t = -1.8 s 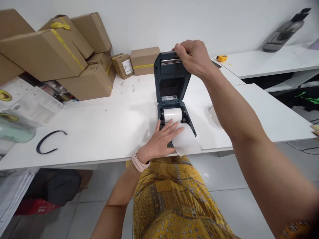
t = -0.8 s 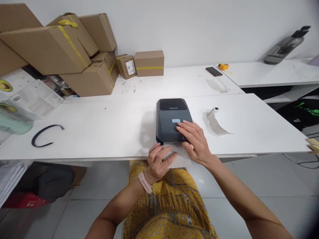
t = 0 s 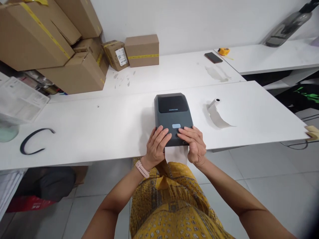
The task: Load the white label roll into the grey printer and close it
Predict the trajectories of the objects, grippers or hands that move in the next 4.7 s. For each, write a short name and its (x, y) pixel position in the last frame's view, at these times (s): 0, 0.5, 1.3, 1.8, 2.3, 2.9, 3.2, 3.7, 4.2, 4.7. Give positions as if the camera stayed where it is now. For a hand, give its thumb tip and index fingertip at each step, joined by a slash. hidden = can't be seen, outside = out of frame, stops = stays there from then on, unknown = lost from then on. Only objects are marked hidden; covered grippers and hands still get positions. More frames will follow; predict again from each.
grey label printer with hinged lid: (173, 119) (173, 116) (174, 120) (173, 117) (174, 116) (173, 95) (170, 93) (170, 97) (172, 93) (171, 93)
left hand: (170, 147)/(171, 135) (170, 145)/(172, 135) (186, 156)/(179, 159) (152, 140)/(155, 140) (158, 137)/(155, 122) (155, 104)/(152, 100) (160, 118)/(156, 108) (158, 120)/(155, 112) (169, 92)/(161, 73) (161, 89)/(153, 71)
right hand: (192, 143)/(179, 134) (191, 142)/(178, 134) (196, 136)/(178, 128) (181, 132)/(174, 128) (198, 133)/(192, 116) (206, 48)/(206, 19) (188, 38)/(191, 23) (167, 122)/(160, 108) stops

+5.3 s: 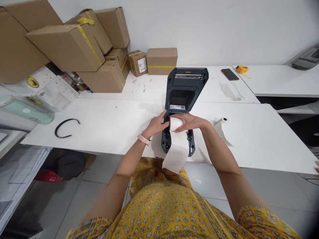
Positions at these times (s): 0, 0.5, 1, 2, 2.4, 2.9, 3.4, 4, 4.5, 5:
large white label roll: (176, 123) (177, 124) (178, 124) (201, 122) stops
small white paper roll: (222, 122) (222, 122) (222, 122) (222, 122) (222, 122) (200, 121) (176, 128) (177, 126) (178, 124) (177, 134)
left hand: (168, 123)/(167, 110) (167, 122)/(167, 107) (167, 122)/(170, 108) (168, 122)/(170, 116) (168, 122)/(171, 119) (168, 122)/(171, 118) (168, 126)/(171, 117) (170, 125)/(172, 117) (174, 133)/(176, 125) (179, 144)/(176, 145)
right hand: (174, 132)/(167, 118) (175, 131)/(168, 118) (178, 131)/(169, 119) (206, 126)/(205, 110) (220, 129)/(218, 117) (199, 128)/(191, 117) (175, 130)/(172, 126) (175, 129)/(175, 127) (175, 131)/(168, 124) (176, 131)/(177, 132)

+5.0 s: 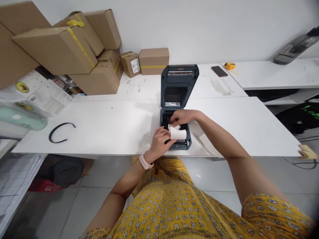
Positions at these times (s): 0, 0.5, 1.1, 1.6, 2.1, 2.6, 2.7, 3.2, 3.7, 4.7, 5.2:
grey label printer with hinged lid: (174, 106) (174, 105) (175, 126) (175, 125) (176, 125) (176, 124) (176, 124) (177, 123) (176, 106) stops
left hand: (176, 138)/(173, 140) (176, 156)/(178, 159) (174, 160)/(173, 154) (172, 149)/(173, 141) (176, 152)/(170, 163) (171, 150)/(167, 161) (160, 144)/(161, 156) (161, 138)/(163, 127) (162, 124)/(159, 118) (166, 125)/(162, 112) (163, 126)/(162, 112)
right hand: (173, 126)/(174, 128) (205, 52)/(190, 57) (185, 145)/(177, 134) (189, 149)/(180, 136) (194, 146)/(186, 131) (183, 140)/(175, 133) (182, 137)/(175, 133) (197, 141)/(197, 125) (198, 82)/(205, 62) (174, 122)/(171, 124) (173, 126)/(169, 125)

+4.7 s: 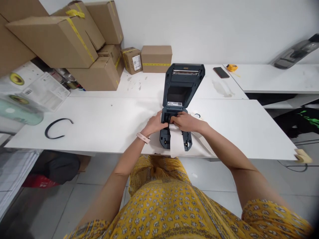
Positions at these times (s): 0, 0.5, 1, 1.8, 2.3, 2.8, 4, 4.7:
grey label printer with hinged lid: (177, 106) (177, 106) (176, 108) (177, 107) (177, 107) (177, 107) (176, 106) (178, 123)
large white label roll: (197, 116) (197, 116) (197, 116) (197, 116) (198, 118) hidden (175, 120) hidden
small white paper roll: (174, 127) (174, 126) (235, 102) (212, 122) hidden hidden (211, 120) (211, 120)
left hand: (167, 124)/(164, 111) (164, 125)/(164, 111) (164, 125)/(162, 111) (164, 125)/(162, 111) (164, 125)/(162, 111) (164, 125)/(162, 111) (165, 124)/(161, 112) (174, 163)/(180, 161)
right hand: (175, 122)/(172, 124) (174, 126)/(169, 125) (244, 97)/(245, 99) (205, 121)/(214, 120) (194, 124)/(198, 112) unknown

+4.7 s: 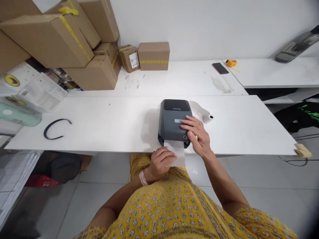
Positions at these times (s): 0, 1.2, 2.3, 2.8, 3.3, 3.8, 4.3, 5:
left hand: (172, 161)/(178, 159) (164, 140)/(159, 131) (151, 136)/(155, 139) (163, 141)/(157, 126) (164, 141)/(159, 125) (168, 143)/(160, 125) (163, 142)/(157, 128) (158, 141)/(157, 129)
right hand: (189, 132)/(179, 128) (183, 139)/(193, 125) (179, 137)/(174, 131) (184, 141)/(185, 127) (189, 144)/(189, 126) (186, 145)/(190, 125) (187, 142)/(191, 130) (193, 140)/(190, 130)

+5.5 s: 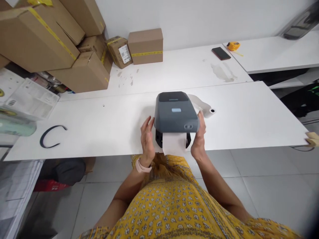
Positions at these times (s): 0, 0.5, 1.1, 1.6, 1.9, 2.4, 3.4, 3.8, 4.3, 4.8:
grey label printer with hinged lid: (175, 118) (171, 101) (170, 101) (170, 101) (170, 102) (172, 102) (172, 102) (171, 101) (172, 99) (171, 101)
large white label roll: hidden (171, 117) (167, 116) (174, 114) (213, 122) (195, 121) (195, 121) hidden hidden hidden
small white paper roll: (210, 112) (210, 112) (210, 112) (210, 112) (210, 112) (210, 112) (184, 125) (174, 121) stops
left hand: (147, 132)/(153, 119) (158, 116)/(157, 112) (159, 123)/(157, 110) (158, 125)/(159, 110) (160, 123)/(157, 110) (161, 122)/(157, 109) (161, 123)/(157, 109) (160, 122)/(156, 109) (162, 122)/(157, 112) (172, 126)/(169, 127)
right hand: (199, 136)/(198, 113) (191, 77)/(196, 55) (168, 122)/(165, 111) (178, 124)/(170, 112) (205, 131)/(206, 114) (204, 124)/(204, 111) (193, 134)/(179, 125) (169, 122)/(167, 119) unknown

